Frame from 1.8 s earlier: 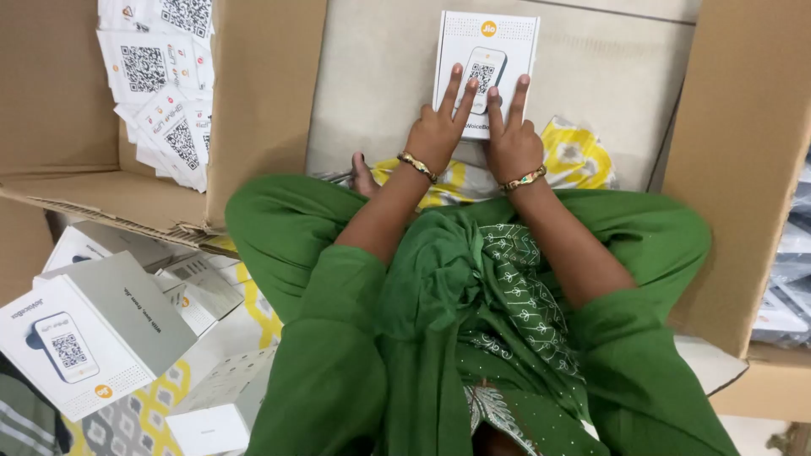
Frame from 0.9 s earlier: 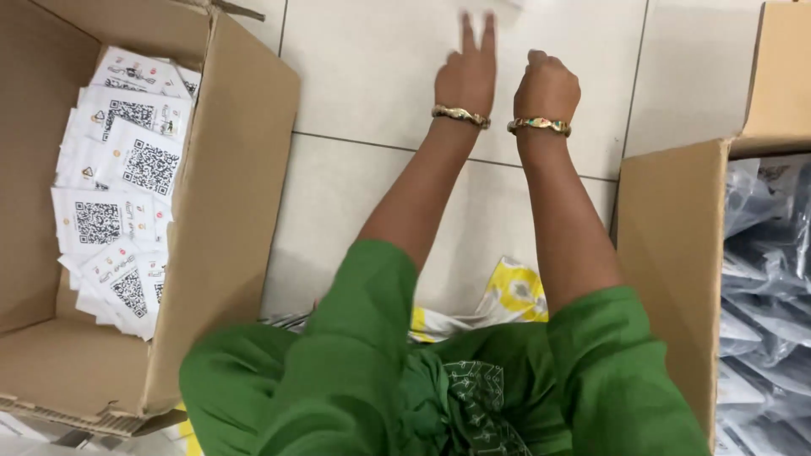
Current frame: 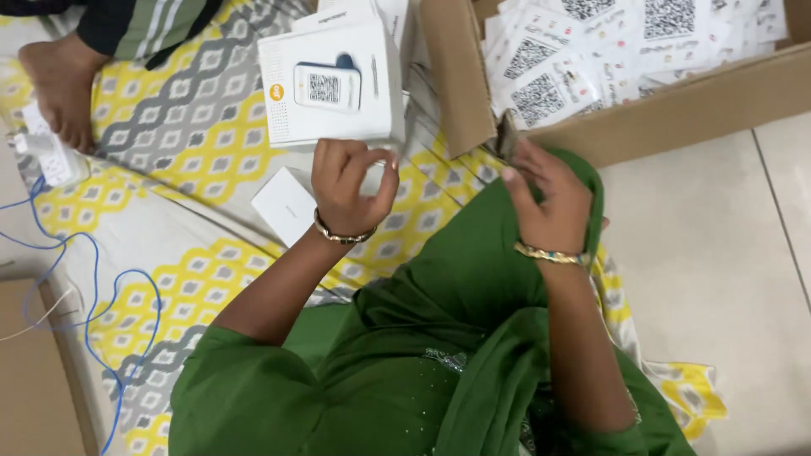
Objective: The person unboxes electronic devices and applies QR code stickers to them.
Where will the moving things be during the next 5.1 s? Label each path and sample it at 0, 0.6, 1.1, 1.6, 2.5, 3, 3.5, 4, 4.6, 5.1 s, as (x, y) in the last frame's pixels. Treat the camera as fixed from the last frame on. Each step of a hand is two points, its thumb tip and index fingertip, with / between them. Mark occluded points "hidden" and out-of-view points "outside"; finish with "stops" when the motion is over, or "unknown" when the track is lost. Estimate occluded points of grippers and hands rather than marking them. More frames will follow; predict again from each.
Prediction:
white Jio product box: (329, 86) (477, 127) (769, 346) (732, 329) outside (781, 348) outside (799, 348) (775, 307) (789, 344)
left hand: (387, 161)/(383, 153) (430, 102)/(402, 15) (807, 330)/outside (802, 303)/(756, 274) (780, 338)/(784, 333) (685, 345)/(727, 333) (743, 357)/(777, 355) (719, 341)/(725, 333) (705, 327)/(700, 311) outside
right hand: (508, 171)/(524, 143) (524, 193)/(582, 122) outside (779, 383)/(755, 362) (746, 353)/outside outside outside (809, 366)/outside (766, 327)/(784, 319) outside

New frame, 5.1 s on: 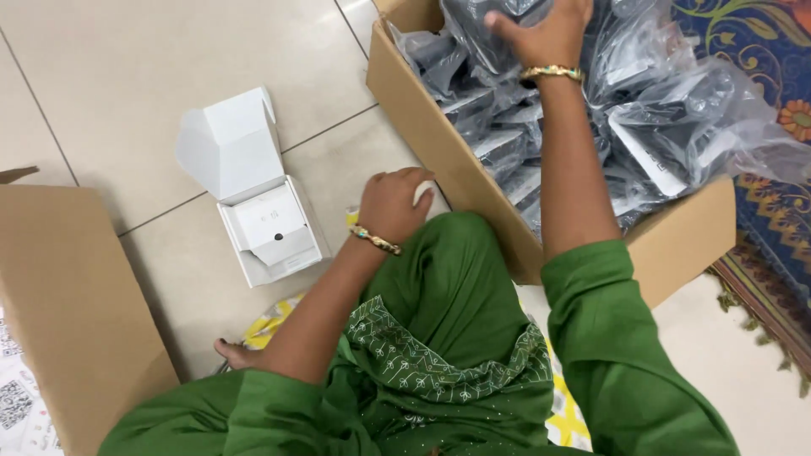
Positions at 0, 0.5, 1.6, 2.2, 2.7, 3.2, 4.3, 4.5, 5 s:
white Jio product box: (269, 228) (269, 228) (269, 228) (274, 214) (292, 229) (301, 226) (312, 224) stops
plastic-wrapped QR speaker device: (501, 25) (548, 110) (287, 291) (244, 235) (252, 252) (260, 251) (263, 290) stops
QR code sticker packet: hidden hidden hidden hidden hidden hidden outside outside (155, 297)
left hand: (431, 191)/(432, 179) (435, 152)/(437, 141) (246, 218)/(275, 223) (262, 231)/(238, 234) (283, 299)/(227, 217) (288, 290)/(248, 214) (98, 431)/(82, 435) outside (272, 272)/(208, 236)
right hand: (505, 11)/outside (557, 130)/(564, 89) (314, 231)/(315, 216) (251, 196)/(291, 174) (309, 242)/(296, 166) (310, 248)/(284, 177) outside outside (294, 252)/(301, 229)

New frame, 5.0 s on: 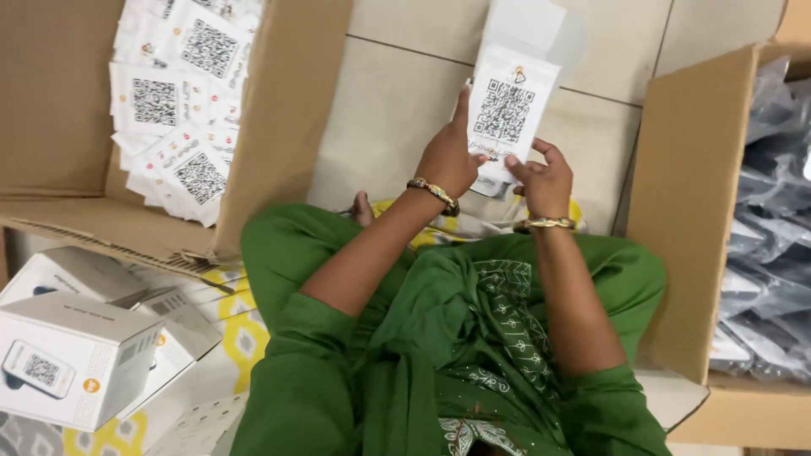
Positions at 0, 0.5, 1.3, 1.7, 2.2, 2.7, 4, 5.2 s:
QR code sticker packet: (507, 111) (517, 118) (510, 124) (517, 153) (536, 149) (536, 149) hidden hidden
left hand: (484, 161)/(459, 87) (497, 177)/(500, 137) (498, 186)/(500, 139) (501, 174)/(476, 117) (455, 145)/(402, 102) (483, 112)/(493, 63) (475, 162)/(469, 104) (475, 190)/(458, 173)
right hand: (509, 158)/(524, 142) (498, 177)/(521, 153) (554, 133)/(575, 110) (541, 158)/(560, 119) (548, 155)/(564, 115) (569, 135)/(581, 123) (544, 189)/(541, 135) (505, 193)/(512, 179)

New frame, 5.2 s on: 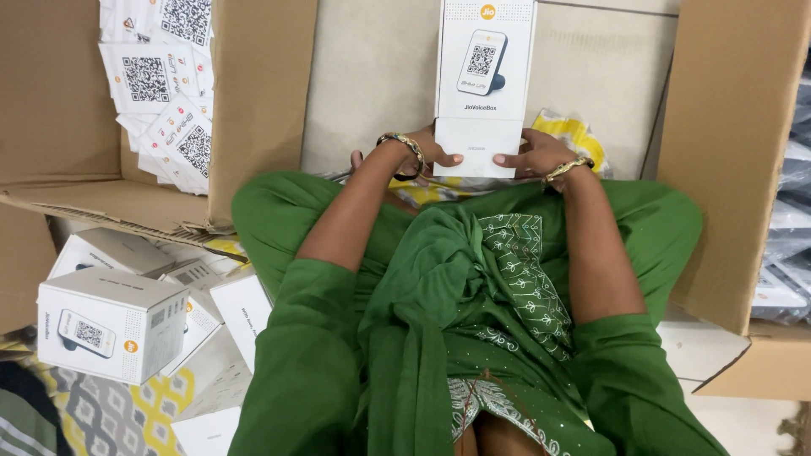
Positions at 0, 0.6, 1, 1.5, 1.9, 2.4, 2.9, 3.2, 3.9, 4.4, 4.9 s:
white Jio product box: (484, 79) (477, 84) (466, 77) outside hidden hidden hidden hidden hidden hidden hidden
white Jio product box: (108, 326) (108, 326) (108, 326) (108, 326) (108, 326) (108, 367) (121, 280) (396, 118) (509, 94) (511, 89) (515, 59)
left hand: (463, 159)/(447, 142) (437, 165)/(411, 84) (420, 133)/(461, 94) outside (333, 148)/(318, 106) (125, 411)/(110, 446) (97, 404)/(57, 375) (281, 111)/(256, 31) (462, 105)/(429, 40) (497, 122)/(455, 56) (480, 135)/(457, 28)
right hand: (495, 158)/(506, 142) (486, 166)/(534, 89) (479, 145)/(470, 92) outside (461, 105)/(460, 80) (181, 372)/(147, 332) (203, 324)/(169, 253) (445, 131)/(440, 60) (543, 139)/(541, 143) outside (512, 99)/(505, 72)

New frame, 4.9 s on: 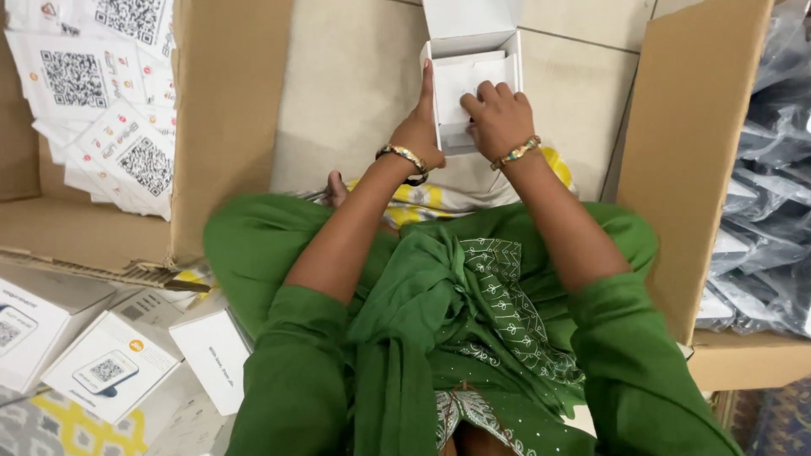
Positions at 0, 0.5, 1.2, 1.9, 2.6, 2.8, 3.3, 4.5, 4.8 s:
white Jio product box: (475, 91) (463, 82) (458, 105) (458, 105) (458, 105) (465, 118) (484, 128) (425, 183) (425, 183)
plastic-wrapped QR speaker device: hidden outside outside (769, 142) (486, 178) (482, 137) (479, 136) (428, 187) (428, 187)
QR code sticker packet: hidden hidden hidden hidden hidden hidden hidden outside (374, 138)
left hand: (443, 162)/(421, 61) (438, 156)/(439, 91) (727, 154)/(752, 137) (773, 65)/(760, 46) (461, 110)/(459, 121) (456, 138)/(440, 118) (468, 174)/(457, 113) outside (375, 201)/(307, 134)
right hand: (472, 130)/(466, 104) (479, 91)/(470, 62) outside/(789, 81) (728, 193)/(767, 164) (516, 143)/(508, 127) (500, 99)/(495, 96) (472, 166)/(514, 89) (106, 212)/(92, 124) (418, 145)/(450, 100)

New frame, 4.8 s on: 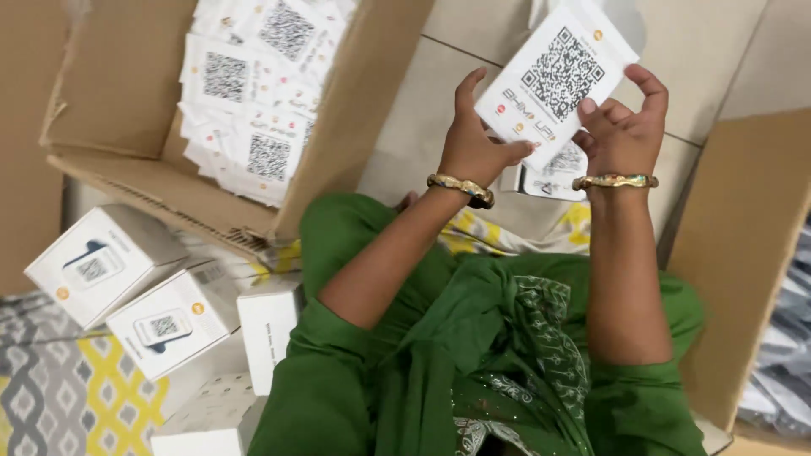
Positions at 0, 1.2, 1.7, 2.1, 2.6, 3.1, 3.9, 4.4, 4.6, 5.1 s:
white Jio product box: (551, 162) (555, 142) (572, 140) (580, 138) (548, 139) (552, 130) (521, 184) hidden hidden hidden
white Jio product box: (267, 336) (267, 336) (267, 336) (267, 336) (267, 336) (267, 336) (267, 336) (267, 336) (267, 336) (251, 340)
QR code sticker packet: (558, 79) (559, 142) (592, 139) (592, 139) hidden hidden hidden hidden hidden hidden
left hand: (526, 142)/(483, 73) (546, 198)/(533, 138) (551, 142)/(579, 64) (540, 146)/(581, 80) (494, 148)/(539, 107) (517, 183)/(500, 174) (485, 215)/(521, 195) (571, 144)/(589, 109) (388, 220)/(375, 198) (299, 370)/(214, 357)
right hand: (579, 103)/(616, 73) (722, 60)/(658, 61) (625, 145)/(649, 122) (626, 160)/(656, 114) (603, 184)/(586, 145) (562, 195)/(554, 186) (515, 237)/(533, 192) (595, 103)/(610, 79) (491, 155)/(495, 135) (249, 312)/(245, 280)

